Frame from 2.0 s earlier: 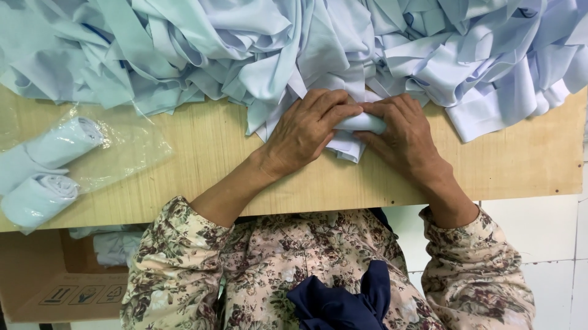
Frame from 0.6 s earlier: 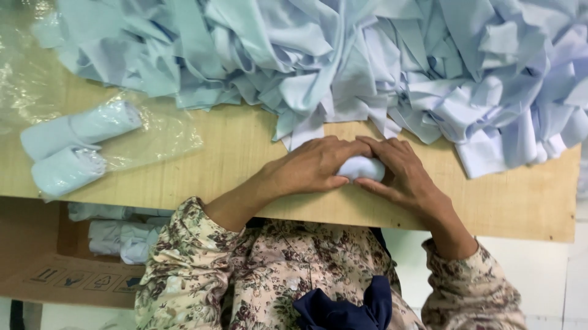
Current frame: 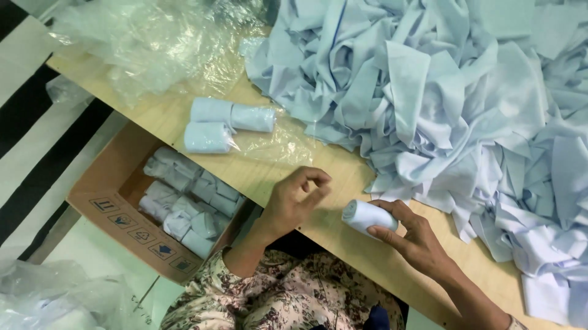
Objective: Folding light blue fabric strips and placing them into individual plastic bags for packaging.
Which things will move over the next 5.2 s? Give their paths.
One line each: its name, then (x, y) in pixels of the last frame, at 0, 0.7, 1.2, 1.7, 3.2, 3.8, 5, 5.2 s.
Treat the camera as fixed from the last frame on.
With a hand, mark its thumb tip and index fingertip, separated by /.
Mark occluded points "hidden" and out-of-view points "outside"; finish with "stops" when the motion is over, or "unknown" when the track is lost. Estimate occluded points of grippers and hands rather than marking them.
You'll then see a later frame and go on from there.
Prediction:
rolled light blue fabric: (369, 218) (333, 137) (331, 159) (308, 183) (276, 177) (257, 180) (264, 226) (238, 232)
clear plastic bag of fabric rolls: (241, 130) (243, 127) (246, 130) (259, 162) (259, 166) (248, 163) (246, 211) (223, 211)
left hand: (327, 193)/(327, 180) (304, 155)/(298, 154) (312, 162)/(310, 160) (333, 199)/(334, 198) (319, 224)/(328, 211) (275, 198)/(270, 200) (237, 231)/(228, 211) (218, 226)/(210, 210)
right hand: (373, 230)/(371, 204) (336, 139)/(334, 122) (327, 161)/(323, 141) (316, 194)/(302, 175) (312, 197)/(311, 195) (326, 204)/(323, 201) (281, 230)/(284, 195) (246, 229)/(247, 202)

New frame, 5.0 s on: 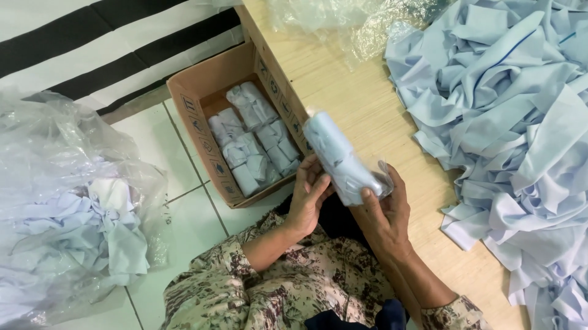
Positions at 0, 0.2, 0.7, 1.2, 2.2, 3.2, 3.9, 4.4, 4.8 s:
rolled light blue fabric: (352, 182) (321, 176) hidden hidden hidden hidden hidden hidden hidden
clear plastic bag of fabric rolls: (342, 161) (317, 152) (263, 135) (270, 138) (288, 143) hidden hidden hidden hidden
empty clear plastic bag: hidden hidden hidden hidden hidden (349, 133) (383, 101) stops
left hand: (328, 174)/(319, 155) (309, 162)/(296, 147) (259, 135)/(239, 135) (277, 148)/(265, 133) (279, 122)/(285, 111) (302, 139)/(318, 143) (358, 64)/(375, 59) (531, 204)/(551, 214) (572, 237)/outside
right hand: (370, 192)/(388, 164) (339, 176)/(345, 154) (275, 139)/(283, 127) (293, 140)/(297, 135) (307, 88)/(303, 78) (388, 161)/(395, 141) (527, 224)/(530, 210) outside outside

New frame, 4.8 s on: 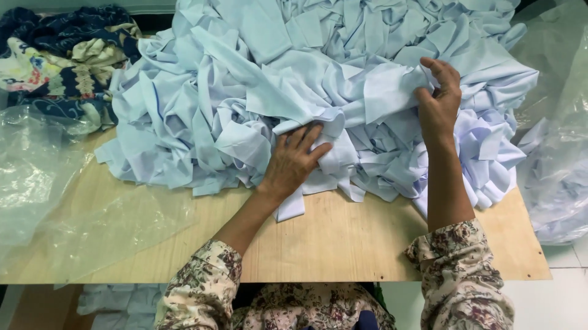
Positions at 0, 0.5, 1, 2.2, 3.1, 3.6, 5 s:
light blue fabric strip with pen mark: hidden (347, 194) (343, 197) (297, 208) (304, 216) (331, 234) (317, 224)
crumpled light blue fabric piece: (386, 92) (308, 131) (392, 60) (388, 63) hidden hidden hidden
left hand: (314, 150)/(328, 144) (351, 205)/(349, 201) (358, 228)/(356, 223) (231, 208)/(234, 209) (252, 230)/(252, 222) (266, 209)/(263, 207) (250, 212)/(249, 204)
right hand: (423, 96)/(420, 61) (320, 160)/(315, 127) (408, 84)/(436, 53) (395, 96)/(388, 86) (365, 190)/(358, 183) (406, 206)/(404, 203) (385, 200)/(381, 188)

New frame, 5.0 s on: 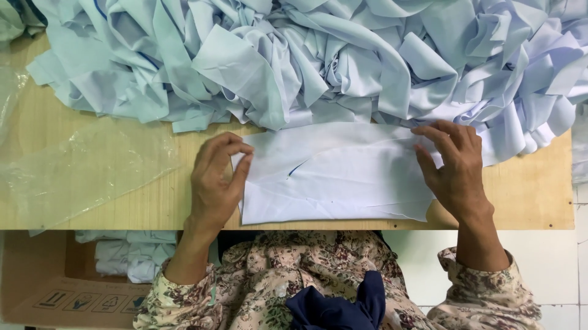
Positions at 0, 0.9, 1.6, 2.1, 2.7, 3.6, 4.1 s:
light blue fabric strip with pen mark: (333, 174) (340, 168) (334, 168) (333, 167) (334, 164) (330, 173) (330, 186)
left hand: (249, 158)/(247, 148) (290, 198)/(291, 183) (248, 195)/(250, 188) (257, 188)/(257, 178) (284, 183)/(284, 173) (241, 155)/(236, 151) (243, 202)/(243, 197)
right hand: (418, 144)/(416, 130) (388, 204)/(387, 198) (397, 182)/(395, 175) (395, 172)/(394, 167) (402, 158)/(403, 153) (409, 145)/(412, 139) (418, 175)/(412, 170)

